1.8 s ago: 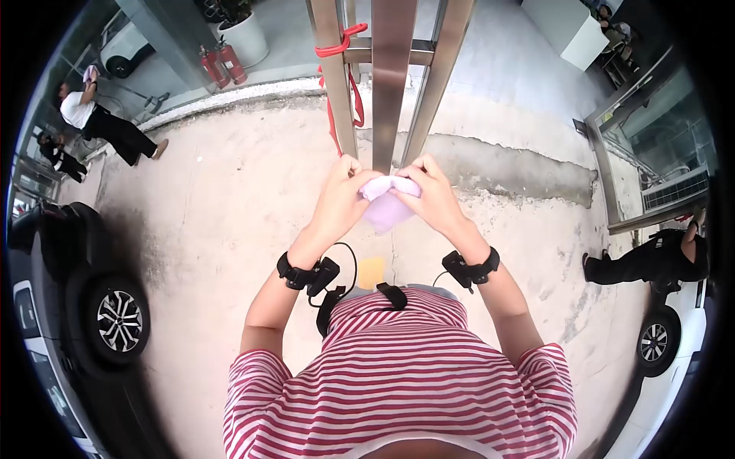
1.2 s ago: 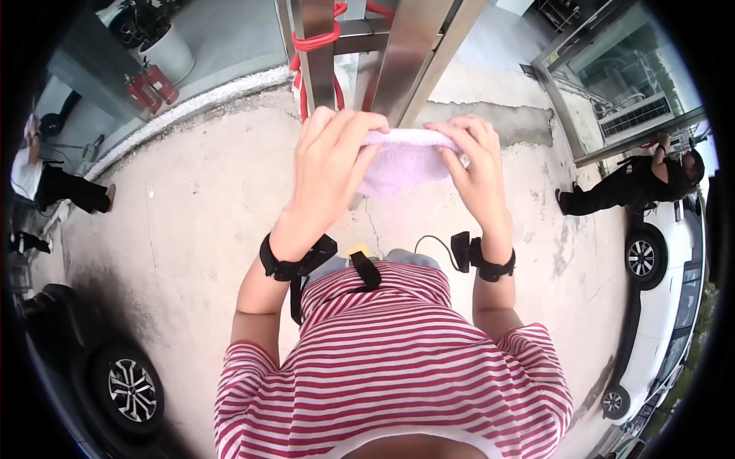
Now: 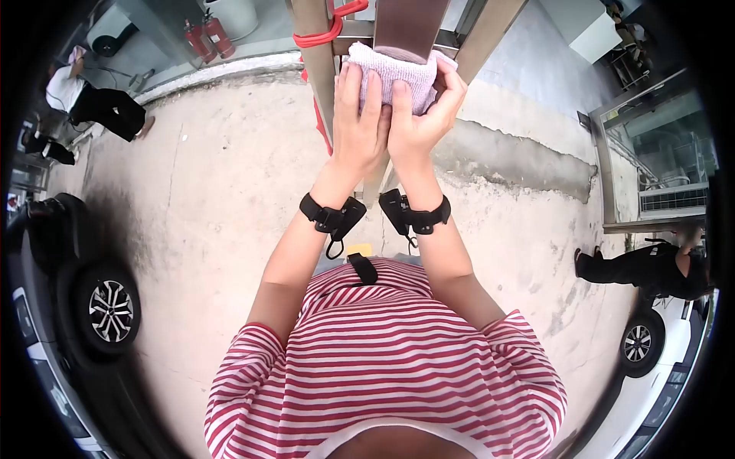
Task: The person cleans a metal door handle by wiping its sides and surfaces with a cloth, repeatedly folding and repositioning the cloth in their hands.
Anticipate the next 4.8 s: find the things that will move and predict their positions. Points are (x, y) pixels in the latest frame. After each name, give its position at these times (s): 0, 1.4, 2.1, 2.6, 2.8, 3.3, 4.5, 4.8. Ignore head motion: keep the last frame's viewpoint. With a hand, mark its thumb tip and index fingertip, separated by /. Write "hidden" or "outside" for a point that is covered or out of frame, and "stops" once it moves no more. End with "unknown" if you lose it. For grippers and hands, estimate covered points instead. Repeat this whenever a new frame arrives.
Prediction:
light purple cleaning cloth: (393, 78) (397, 88) (382, 134) (390, 97) (390, 95) (361, 125) (367, 134) (384, 94)
left hand: (387, 106)/(375, 71) (385, 95)/(361, 57) (370, 138)/(354, 109) (365, 90)/(364, 61) (371, 90)/(364, 59) (384, 113)/(366, 84) (360, 162)/(349, 120) (380, 110)/(366, 71)
right hand: (391, 81)/(438, 61) (371, 94)/(405, 60) (367, 137)/(404, 91) (388, 92)/(410, 64) (401, 91)/(408, 67) (353, 128)/(341, 98) (382, 125)/(382, 112) (401, 94)/(402, 71)

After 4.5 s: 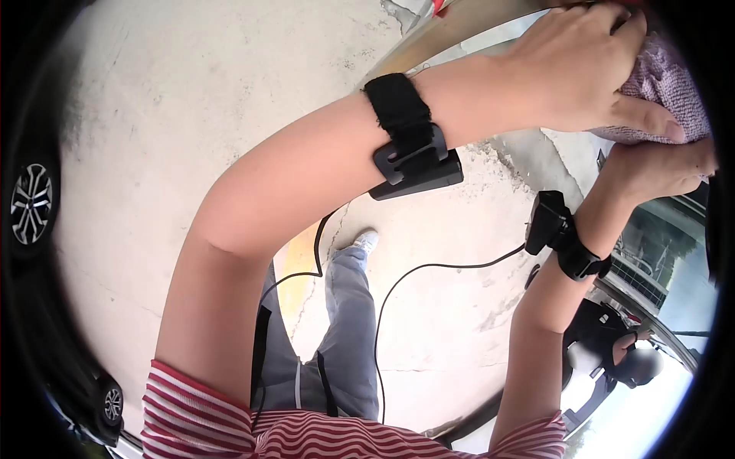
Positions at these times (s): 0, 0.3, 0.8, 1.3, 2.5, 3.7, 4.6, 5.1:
light purple cleaning cloth: (663, 90) hidden (521, 101) (535, 89) (391, 122) outside (375, 86) (361, 93)

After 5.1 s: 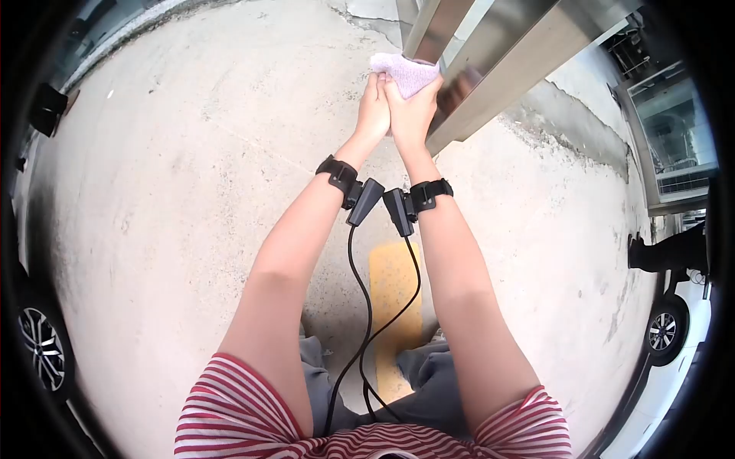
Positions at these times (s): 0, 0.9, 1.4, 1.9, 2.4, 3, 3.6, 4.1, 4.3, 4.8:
light purple cleaning cloth: (407, 73) (587, 86) (525, 80) (490, 120) (572, 132) (459, 130) (477, 110) (440, 126) (438, 129) (477, 89)
left hand: (380, 74)/(388, 76) (621, 142)/(640, 113) (533, 118)/(507, 71) (496, 140)/(474, 107) (574, 131)/(574, 70) (478, 84)/(473, 66) (440, 118)/(443, 94) (417, 159)/(416, 128) (411, 156)/(409, 124) (468, 122)/(452, 85)
right hand: (385, 78)/(432, 67) (613, 92)/(634, 91) (505, 79)/(534, 73) (472, 122)/(508, 113) (565, 113)/(602, 112) (494, 94)/(516, 82) (447, 101)/(488, 88) (416, 129)/(466, 125) (414, 131)/(454, 126) (446, 90)/(482, 83)

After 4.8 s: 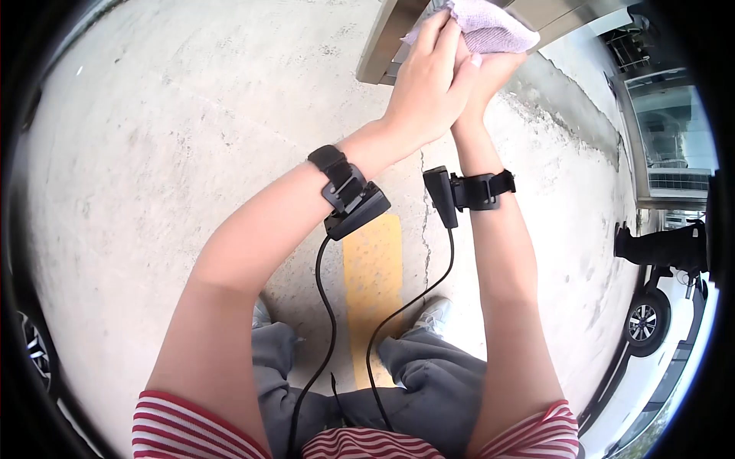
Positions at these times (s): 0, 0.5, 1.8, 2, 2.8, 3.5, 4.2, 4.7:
light purple cleaning cloth: (488, 28) (485, 46) (515, 19) (455, 58) (470, 58) (554, 7) (515, 16) (545, 76)
left hand: (477, 62)/(457, 16) (470, 87)/(436, 33) (486, 79)/(456, 12) (451, 105)/(417, 55) (476, 42)/(450, 12) outside (509, 33)/outside outside
right hand: (446, 28)/(491, 27) (424, 38)/(498, 42) (443, 16)/(543, 21) (412, 58)/(501, 51) (496, 68)/(508, 28) (613, 25)/(603, 13) (549, 0)/(611, 0) (592, 51)/(611, 28)

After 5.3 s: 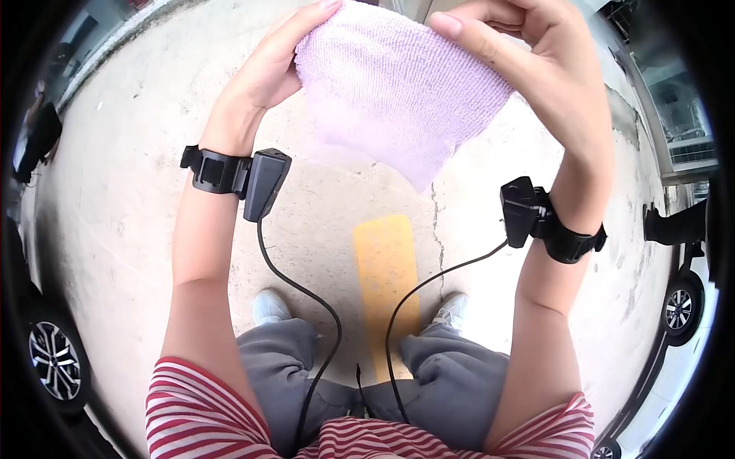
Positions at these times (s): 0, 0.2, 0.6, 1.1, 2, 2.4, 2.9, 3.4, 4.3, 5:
light purple cleaning cloth: (396, 92) (385, 86) (332, 60) (364, 85) (409, 46) (357, 42) (450, 58) (442, 29) (463, 7) outside
left hand: (309, 5)/(349, 14) outside/(368, 9) outside outside/(300, 2) outside/(334, 1) outside/(305, 2) outside outside (454, 20)/outside (460, 20)/outside
right hand: (464, 4)/outside (501, 24)/(406, 12) (393, 85)/(345, 60) (450, 12)/outside (514, 56)/(455, 37) (435, 106)/(423, 11) (489, 59)/(487, 39) (469, 21)/(510, 10) (474, 4)/outside outside

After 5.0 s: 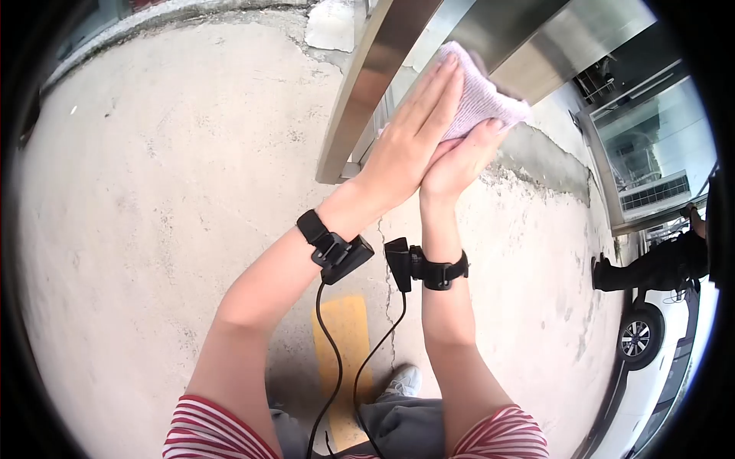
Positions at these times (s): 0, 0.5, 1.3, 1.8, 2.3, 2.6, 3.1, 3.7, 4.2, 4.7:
light purple cleaning cloth: (478, 98) (416, 160) hidden hidden hidden hidden hidden hidden hidden hidden
left hand: (455, 145)/(455, 81) (411, 178)/(391, 122) unknown
right hand: (496, 124)/(488, 90) (431, 167)/(450, 138) unknown

